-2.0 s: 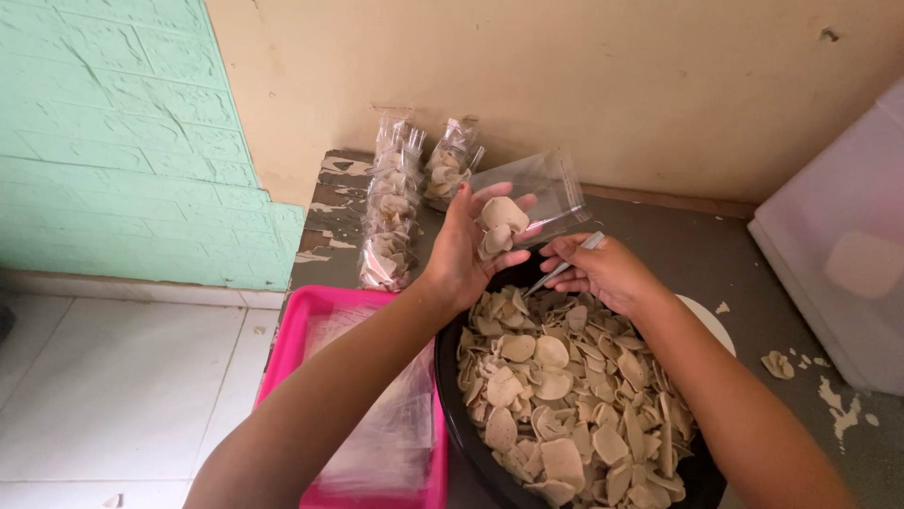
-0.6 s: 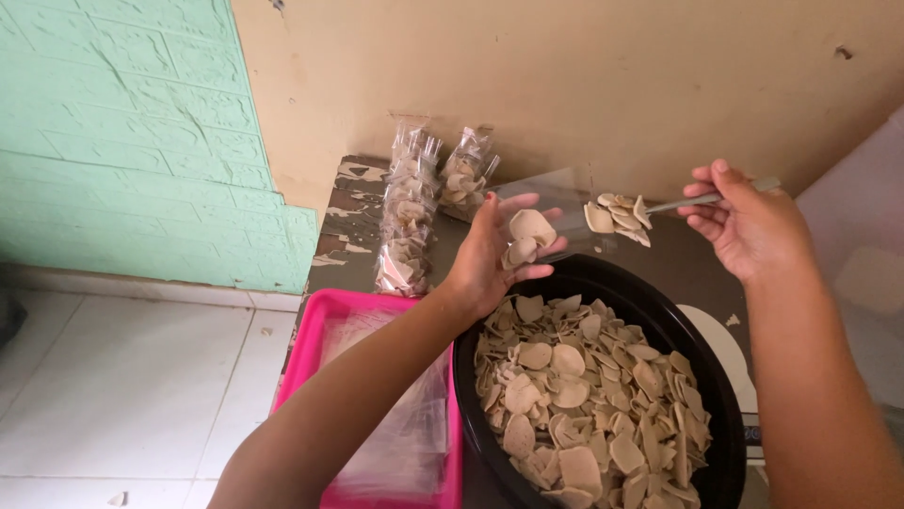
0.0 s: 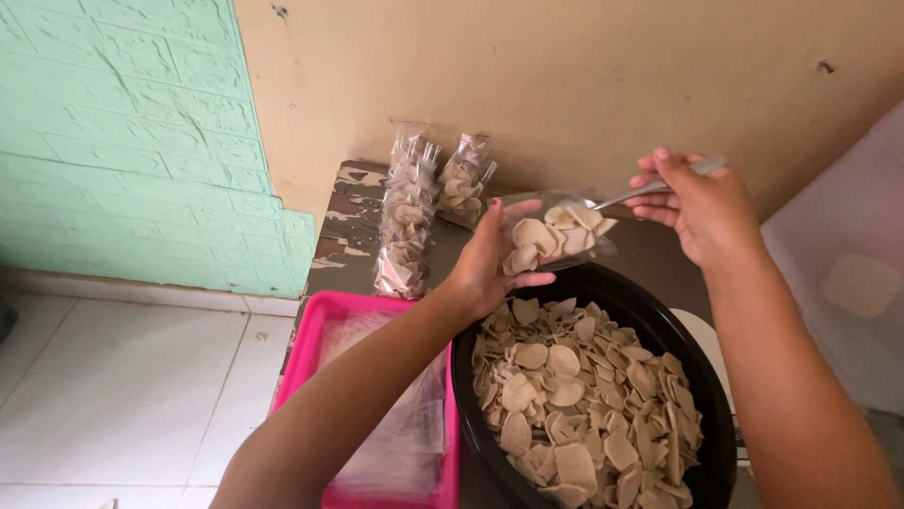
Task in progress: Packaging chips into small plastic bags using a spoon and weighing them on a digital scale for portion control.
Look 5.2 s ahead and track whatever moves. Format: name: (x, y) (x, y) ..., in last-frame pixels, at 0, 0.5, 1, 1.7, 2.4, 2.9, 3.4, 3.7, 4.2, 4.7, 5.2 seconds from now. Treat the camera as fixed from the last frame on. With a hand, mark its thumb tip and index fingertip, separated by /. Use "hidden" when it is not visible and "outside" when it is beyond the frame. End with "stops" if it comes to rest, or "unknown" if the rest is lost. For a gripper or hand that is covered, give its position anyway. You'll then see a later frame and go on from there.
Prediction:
metal spoon: (638, 192) (695, 163) (615, 249) (603, 277) (602, 276) (596, 273) (584, 276) (578, 277) (575, 278) (566, 282) (556, 291)
clear plastic bag of chips: (548, 235) (515, 221) (530, 218) (535, 220) stops
left hand: (498, 200)/(542, 207) (466, 193)/(518, 194) (514, 207)/(520, 205) stops
right hand: (658, 151)/(644, 166) (770, 116)/(741, 129) (638, 202)/(619, 217) (595, 233)/(588, 243) (609, 225)/(595, 239) (599, 229)/(591, 237) (592, 233)/(578, 241) (581, 240)/(573, 249) (581, 238)/(575, 248) (575, 242)/(563, 255) (563, 251)/(549, 265)

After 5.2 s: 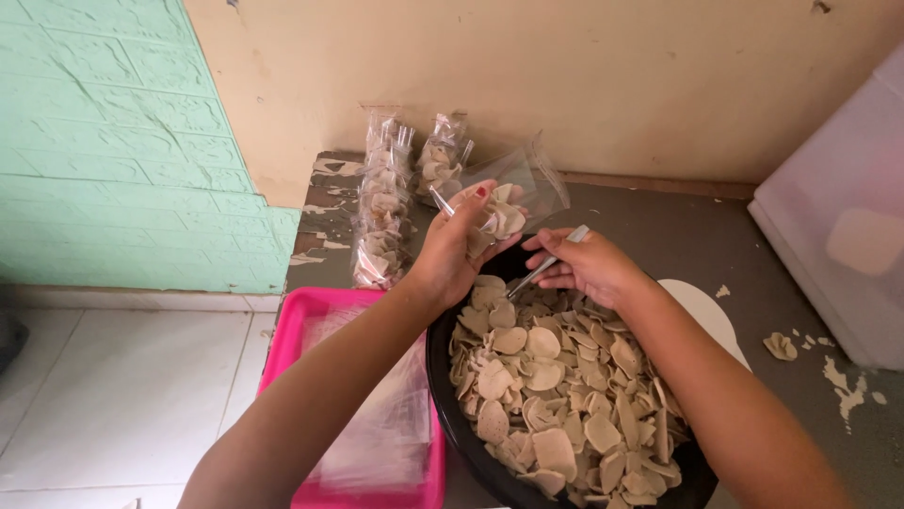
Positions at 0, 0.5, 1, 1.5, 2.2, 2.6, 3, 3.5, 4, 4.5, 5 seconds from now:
metal spoon: (537, 271) (554, 261) (578, 230) (563, 265) (540, 268) (566, 266) (643, 166) (661, 153) (578, 265) (580, 255) (570, 266)
clear plastic bag of chips: (506, 204) (488, 198) (489, 201) (493, 203) (492, 203) (490, 203) (490, 209) (487, 202) (504, 212) stops
left hand: (482, 186)/(495, 183) (457, 182)/(473, 180) (458, 184)/(478, 183) (467, 189)/(484, 185) (466, 185)/(486, 183) (466, 188)/(483, 183) (467, 190)/(495, 184) (457, 190)/(482, 187) (489, 208)/(489, 193) stops
right hand: (540, 230)/(529, 245) (568, 212)/(552, 226) (594, 185)/(585, 191) (568, 229)/(555, 236) (549, 229)/(537, 243) (591, 222)/(569, 236) (683, 117)/(659, 132) (725, 86)/(691, 108) (563, 240)/(565, 235) (579, 220)/(566, 235) (565, 238)/(554, 254)

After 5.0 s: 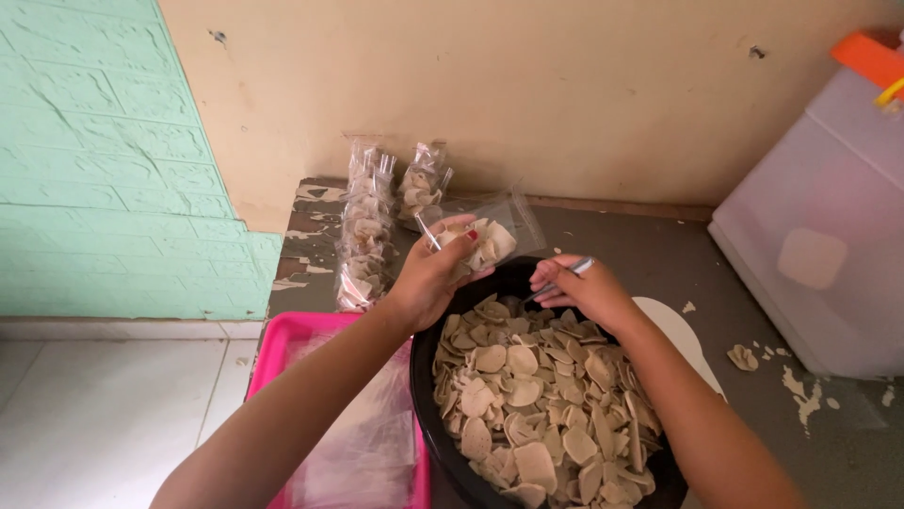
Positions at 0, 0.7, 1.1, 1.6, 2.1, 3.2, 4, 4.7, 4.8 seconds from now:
metal spoon: (548, 288) (532, 293) (529, 292) (534, 287) (594, 240) (610, 218) (529, 284) stops
left hand: (474, 234)/(472, 220) (476, 237)/(473, 222) (475, 236)/(474, 222) (471, 229)/(471, 219) (442, 212)/(469, 215) (452, 224)/(473, 227) (459, 226)/(469, 233) (454, 222)/(467, 229) (455, 219)/(469, 226)
right hand: (542, 262)/(533, 277) (531, 263)/(522, 279) (532, 261)/(521, 277) (551, 250)/(535, 266) (625, 194)/(603, 211) (648, 158)/(620, 178) (530, 247)/(518, 260) stops

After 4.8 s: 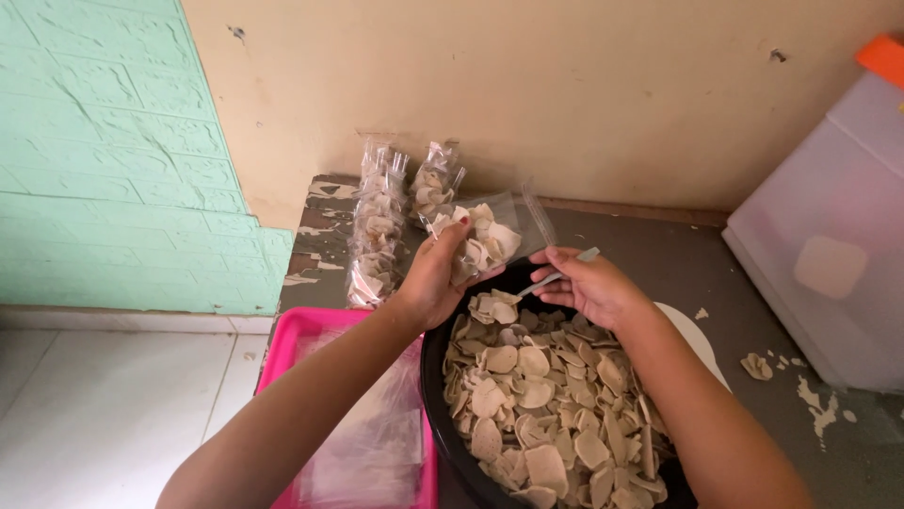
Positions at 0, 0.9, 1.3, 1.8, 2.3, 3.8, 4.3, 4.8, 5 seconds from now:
metal spoon: (541, 283) (624, 228) (602, 214) (614, 222) (612, 219) hidden hidden (845, 276) (803, 314)
clear plastic bag of chips: (489, 235) (489, 236) (503, 243) (500, 245) (507, 247) (496, 244) (511, 241) (755, 296) (767, 338)
left hand: (470, 217)/(483, 225) (473, 219)/(483, 225) (487, 224)/(499, 232) (486, 222)/(497, 233) (489, 221)/(498, 232) (468, 214)/(495, 222) (477, 214)/(507, 216) (496, 243)/(505, 239) (513, 270)/(524, 257)
right hand: (548, 247)/(532, 256) (671, 192)/(642, 197) (646, 179)/(621, 186) (663, 170)/(633, 179) (666, 175)/(630, 184) (588, 234)/(558, 216) (562, 248)/(557, 236) (810, 279)/(809, 284) (787, 322)/(793, 319)

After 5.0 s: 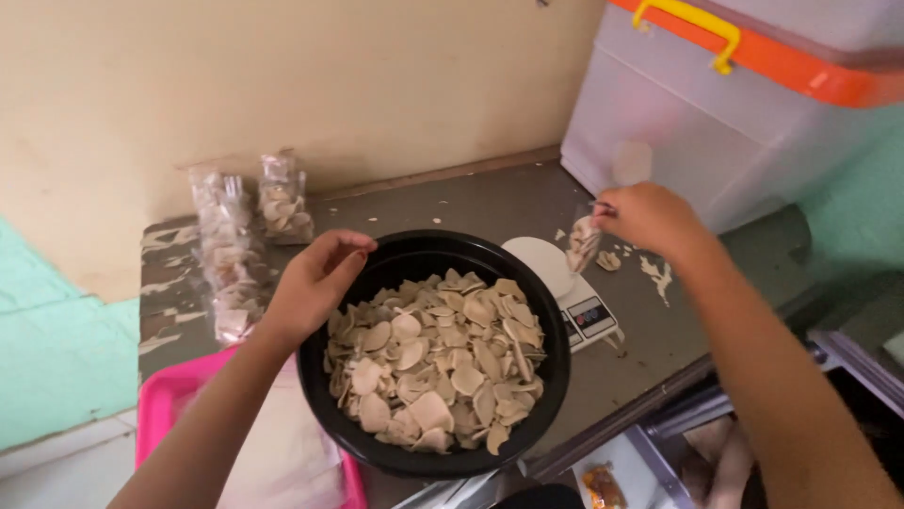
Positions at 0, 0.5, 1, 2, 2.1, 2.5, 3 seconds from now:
metal spoon: (605, 211) (584, 266) (600, 282) (630, 311) (600, 285) (459, 162) (302, 202)
clear plastic bag of chips: (585, 239) (550, 265) (554, 268) (547, 264) (545, 259) (436, 192) (286, 225)
black bowl of chips: (432, 353) (433, 355) (430, 358) (457, 354) (461, 352) (465, 333) (465, 333)
left hand: (360, 252)/(369, 238) (386, 289)/(383, 267) (376, 282)/(376, 267) (376, 283)/(379, 274) (375, 285)/(381, 277) (355, 315)/(373, 310) (359, 328)/(365, 323)
right hand: (596, 221)/(601, 218) (572, 274)/(577, 268) (616, 278)/(608, 262) (566, 255)/(574, 257) (562, 250)/(568, 256) (452, 169)/(467, 169) (293, 213)/(299, 207)

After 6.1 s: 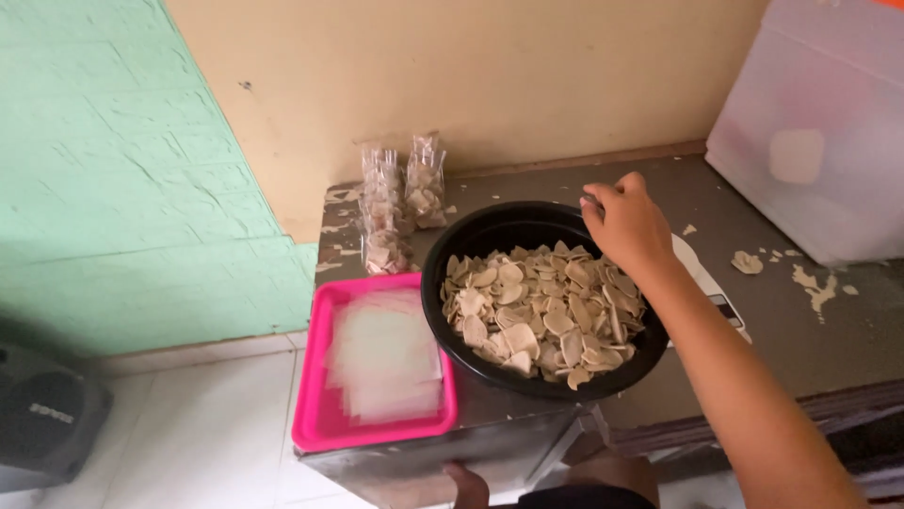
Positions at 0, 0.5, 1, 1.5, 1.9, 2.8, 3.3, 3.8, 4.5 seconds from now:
metal spoon: (595, 205) (669, 270) (683, 254) (679, 263) (678, 264) (682, 263) (576, 132) (582, 156) (541, 185)
empty clear plastic bag: hidden hidden hidden hidden hidden (524, 203) (505, 219) (509, 217) (510, 212)
right hand: (588, 203)/(593, 191) (600, 225)/(614, 223) (598, 217)/(619, 235) (598, 226)/(620, 235) (599, 227)/(622, 236) (598, 220)/(618, 225) (673, 95)/(610, 114) (650, 113)/(603, 142) (590, 121)/(545, 159)

